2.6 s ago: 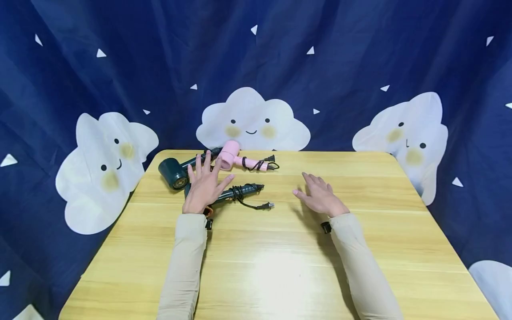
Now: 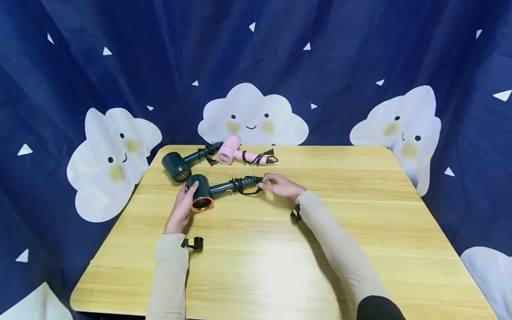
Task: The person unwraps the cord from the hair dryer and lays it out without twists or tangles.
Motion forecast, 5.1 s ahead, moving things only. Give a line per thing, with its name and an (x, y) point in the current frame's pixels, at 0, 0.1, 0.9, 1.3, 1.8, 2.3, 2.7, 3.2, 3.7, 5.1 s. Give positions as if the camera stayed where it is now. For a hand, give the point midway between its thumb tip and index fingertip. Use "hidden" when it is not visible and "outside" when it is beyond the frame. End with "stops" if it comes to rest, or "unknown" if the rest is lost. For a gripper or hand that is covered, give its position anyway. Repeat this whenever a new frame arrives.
dark green hair dryer with orange rim and black cord: (216, 189) (216, 189) (216, 189) (224, 186) (240, 177) (251, 167) (252, 165) (253, 166) (252, 171) (243, 170)
left hand: (190, 181) (191, 181) (191, 181) (199, 179) (218, 166) (228, 155) (233, 153) (243, 163) (242, 170) (237, 173)
right hand: (260, 186) (259, 184) (258, 173) (267, 170) (284, 165) (294, 158) (297, 156) (299, 157) (297, 159) (278, 166)

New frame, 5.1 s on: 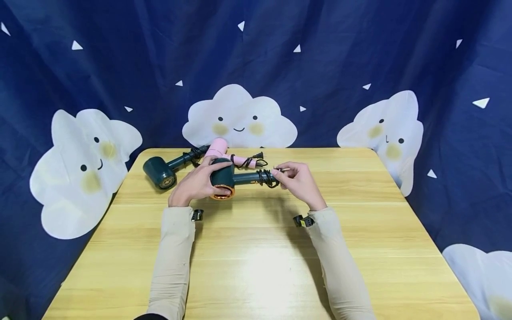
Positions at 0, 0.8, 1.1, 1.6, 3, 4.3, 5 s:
right hand: (271, 172) (261, 202) (262, 205) (268, 202) (291, 170) (293, 162) (286, 167)

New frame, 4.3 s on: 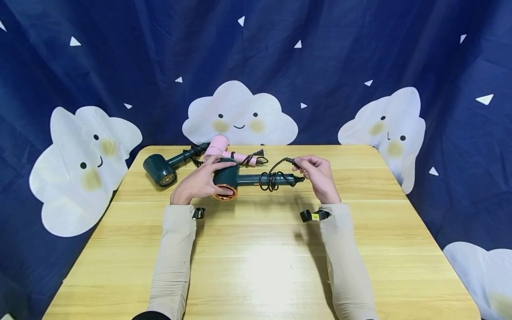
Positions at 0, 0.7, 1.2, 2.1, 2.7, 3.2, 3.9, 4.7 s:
right hand: (294, 160) (286, 165) (281, 177) (283, 191) (284, 195) (287, 192) (296, 181) (296, 168)

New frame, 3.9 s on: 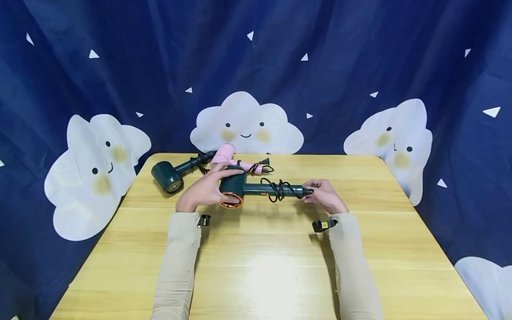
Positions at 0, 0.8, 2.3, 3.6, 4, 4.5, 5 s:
dark green hair dryer with orange rim and black cord: (247, 188) (249, 190) (245, 188) (238, 183) (239, 183) (244, 185) (247, 188)
left hand: (239, 188) (241, 190) (237, 187) (228, 182) (229, 182) (234, 184) (238, 187)
right hand: (302, 189) (302, 176) (288, 175) (293, 202) (296, 195) (302, 192) (307, 183)

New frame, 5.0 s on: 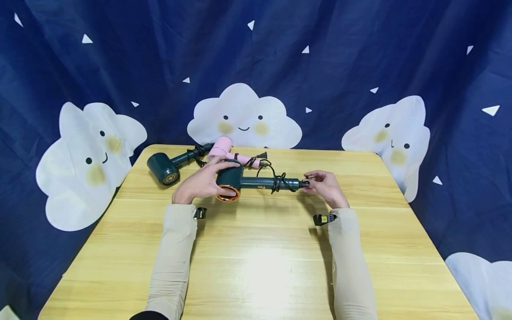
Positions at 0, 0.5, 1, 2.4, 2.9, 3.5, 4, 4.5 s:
right hand: (305, 178) (307, 169) (311, 162) (299, 171) (299, 176) (292, 190) (303, 190) (303, 191)

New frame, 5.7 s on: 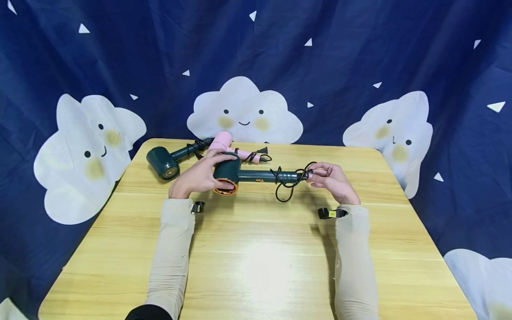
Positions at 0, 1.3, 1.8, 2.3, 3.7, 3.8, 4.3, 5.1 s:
dark green hair dryer with orange rim and black cord: (243, 175) (244, 179) (243, 178) (243, 178) (234, 171) stops
left hand: (233, 173) (234, 176) (234, 176) (233, 176) (225, 170) stops
right hand: (307, 174) (307, 159) (305, 156) (302, 156) (280, 189) (280, 192) (279, 197) (289, 188)

